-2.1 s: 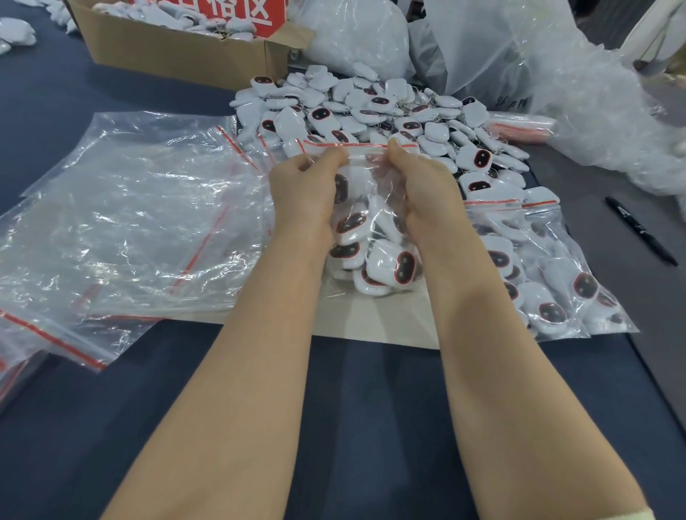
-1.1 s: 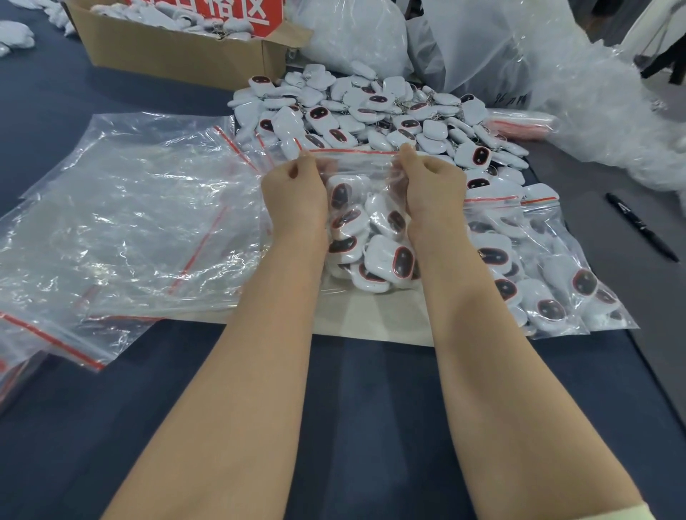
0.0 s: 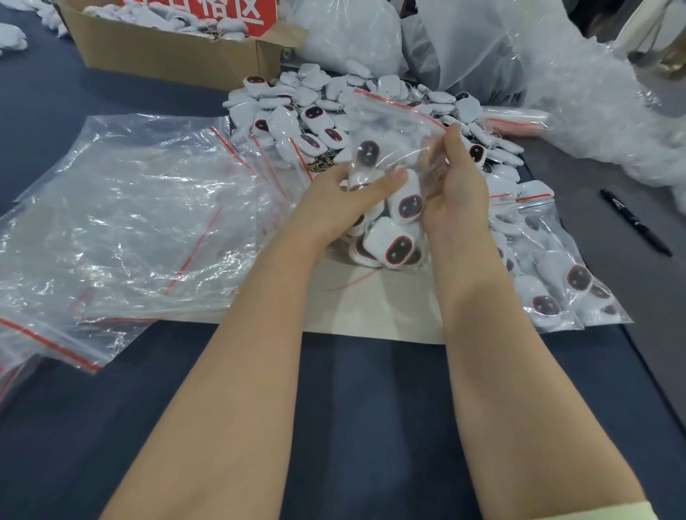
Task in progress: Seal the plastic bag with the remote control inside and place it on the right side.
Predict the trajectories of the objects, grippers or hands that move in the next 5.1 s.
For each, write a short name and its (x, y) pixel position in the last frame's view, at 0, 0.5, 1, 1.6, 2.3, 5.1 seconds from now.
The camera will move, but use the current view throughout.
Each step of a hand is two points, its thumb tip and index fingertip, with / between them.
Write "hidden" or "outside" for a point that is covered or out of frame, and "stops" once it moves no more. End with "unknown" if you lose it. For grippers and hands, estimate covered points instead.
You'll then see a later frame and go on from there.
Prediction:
clear zip bag full of white remotes: (388, 184) (453, 211) (526, 240) stops
clear zip bag with red seal: (249, 193) (249, 193) (249, 193) (283, 199) (281, 196) hidden
right hand: (443, 129)/(435, 137) (354, 74)/(359, 80) (379, 101)/(367, 116) (356, 169)/(353, 190) (359, 155)/(357, 168) unknown

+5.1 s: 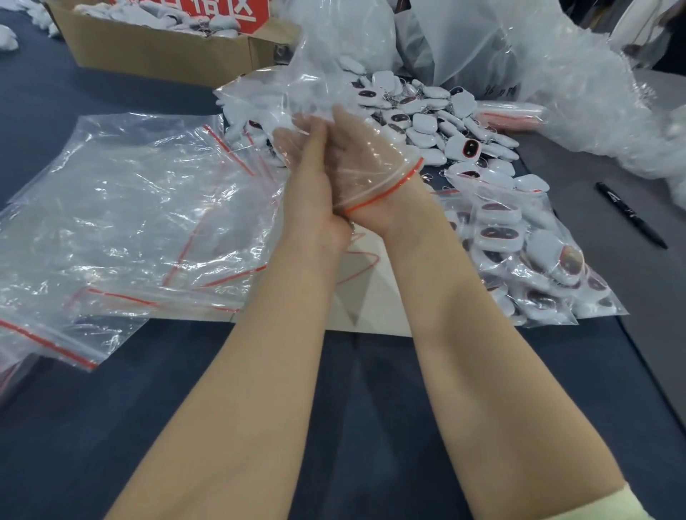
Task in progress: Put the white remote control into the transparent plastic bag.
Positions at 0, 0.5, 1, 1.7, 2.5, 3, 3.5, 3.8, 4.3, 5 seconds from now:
clear zip bag with red seal: hidden (292, 142) (253, 200) (251, 209) (252, 210) (253, 210) (254, 210) (253, 209) (276, 194) (262, 217)
white keychain remote: hidden hidden hidden (355, 182) (374, 163) (373, 163) (364, 157) (348, 187) (298, 189) (258, 218)

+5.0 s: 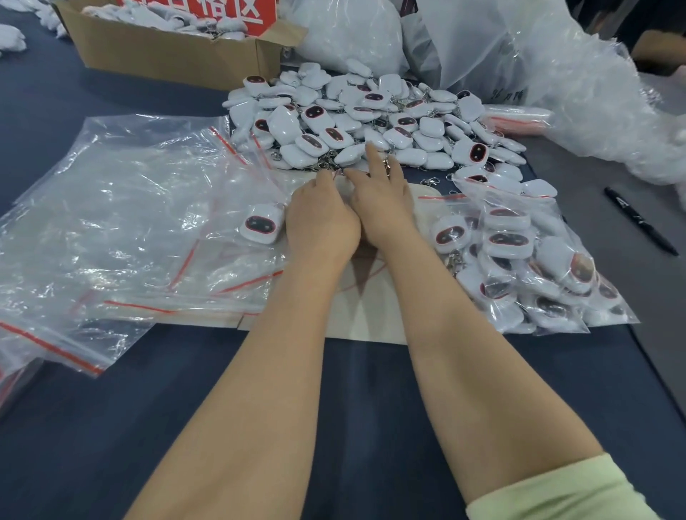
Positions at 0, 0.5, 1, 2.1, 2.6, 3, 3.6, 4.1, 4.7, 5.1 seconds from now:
white keychain remote: (349, 154) (371, 152) (384, 160) (347, 162) (376, 163) (373, 165) (371, 165) (374, 163) (367, 160) (366, 160)
left hand: (332, 200)/(327, 175) (335, 192)/(326, 177) (346, 188)/(331, 179) (335, 171)/(327, 171) (356, 189)/(336, 178) (356, 190)/(338, 179) (355, 187)/(338, 178) (357, 192)/(338, 179) (357, 186)/(341, 180) (352, 187)/(341, 183)
right hand: (348, 192)/(344, 169) (368, 158)/(372, 135) (372, 163)/(382, 150) (342, 159)/(342, 167) (365, 157)/(363, 157) (373, 155)/(362, 156) (359, 174)/(356, 159) (362, 154)/(359, 156) (367, 151)/(352, 152) (364, 148)/(345, 152)

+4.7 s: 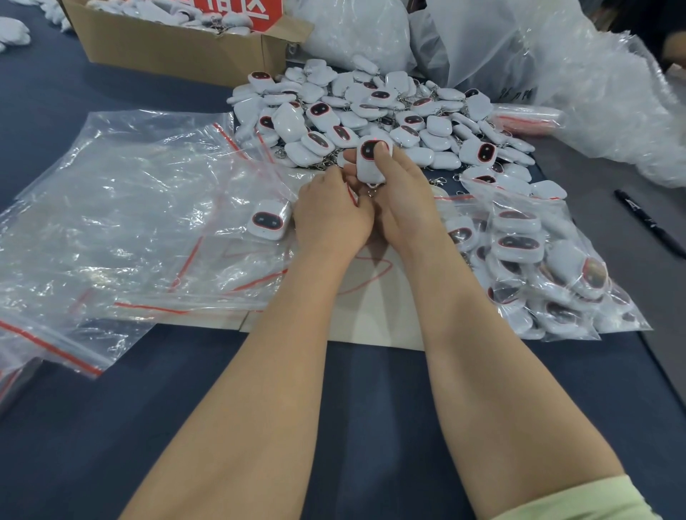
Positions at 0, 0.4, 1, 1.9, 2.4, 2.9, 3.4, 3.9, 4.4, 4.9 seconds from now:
clear zip bag with red seal: (274, 220) (274, 220) (274, 221) (254, 223) (241, 230) (240, 225) (251, 224) (259, 223) stops
white keychain remote: (373, 159) (372, 159) (371, 163) (309, 137) (299, 52) hidden hidden hidden hidden hidden
white keychain remote: hidden hidden hidden hidden hidden (324, 143) (363, 152) (377, 153) (388, 156) (375, 157)
left hand: (362, 185)/(346, 179) (357, 186)/(346, 182) (359, 190)/(348, 179) (332, 183)/(317, 161) (309, 182)/(310, 186) (316, 189)/(311, 179) (340, 193)/(330, 173) (344, 191)/(333, 176) stops
right hand: (373, 150)/(358, 151) (370, 146)/(350, 151) (355, 157)/(352, 156) (308, 127)/(319, 131) (288, 69)/(284, 57) (309, 151)/(322, 138) (372, 144)/(360, 139) (398, 128)/(375, 159) (384, 135)/(382, 147) (363, 148)/(362, 148)

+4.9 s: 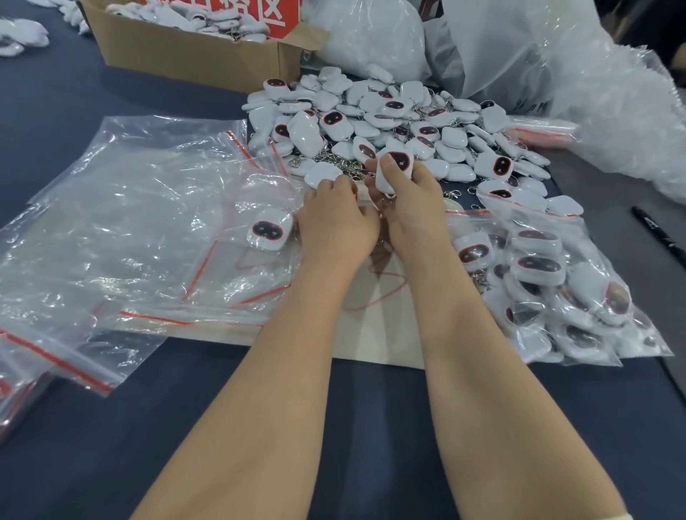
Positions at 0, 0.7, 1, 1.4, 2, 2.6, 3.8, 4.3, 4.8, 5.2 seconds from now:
clear zip bag with red seal: (274, 234) (274, 234) (274, 234) (273, 234) (275, 231) (278, 234) (290, 242) stops
white keychain remote: (393, 170) (384, 171) (383, 169) (386, 165) (375, 178) (350, 186) (305, 213) stops
white keychain remote: (323, 175) (323, 175) (323, 175) (323, 175) (323, 175) (323, 175) (323, 175) (320, 170) (383, 135) (373, 177)
left hand: (361, 200)/(350, 186) (360, 200)/(351, 190) (360, 200)/(348, 189) (363, 201)/(349, 182) (340, 170)/(341, 149) (355, 180)/(335, 165) (371, 210)/(366, 179) unknown
right hand: (381, 161)/(381, 162) (388, 161)/(371, 161) (371, 180)/(361, 169) (376, 170)/(379, 162) (365, 161)/(367, 165) (370, 198)/(360, 194) (393, 137)/(367, 173) (296, 162)/(304, 181) (390, 163)/(394, 133) (378, 173)/(382, 175)

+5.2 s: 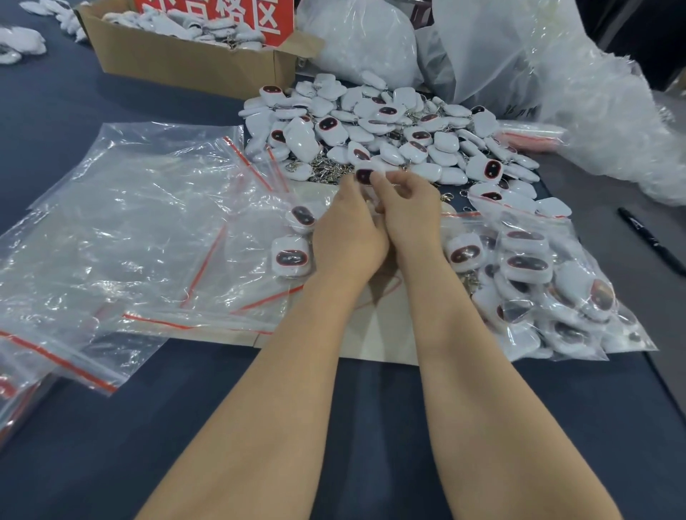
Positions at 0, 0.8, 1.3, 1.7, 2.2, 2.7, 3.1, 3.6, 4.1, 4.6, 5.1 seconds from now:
white keychain remote: (368, 180) (397, 179) (394, 180) (389, 181) (378, 174) (338, 209) (301, 240) stops
left hand: (374, 204)/(354, 172) (375, 215)/(363, 187) (377, 213)/(366, 180) (372, 215)/(368, 168) (358, 200)/(345, 174) (362, 179)/(363, 138) (369, 195)/(370, 175) (366, 207)/(365, 195) (355, 207)/(357, 207) stops
right hand: (373, 177)/(376, 178) (386, 168)/(383, 171) (391, 173)/(381, 168) (378, 188)/(376, 170) (371, 175)/(379, 162) (362, 193)/(341, 189) (397, 185)/(376, 175) (392, 199)/(379, 180) (376, 197)/(385, 180) (365, 175)/(380, 178) (372, 169)/(384, 171)

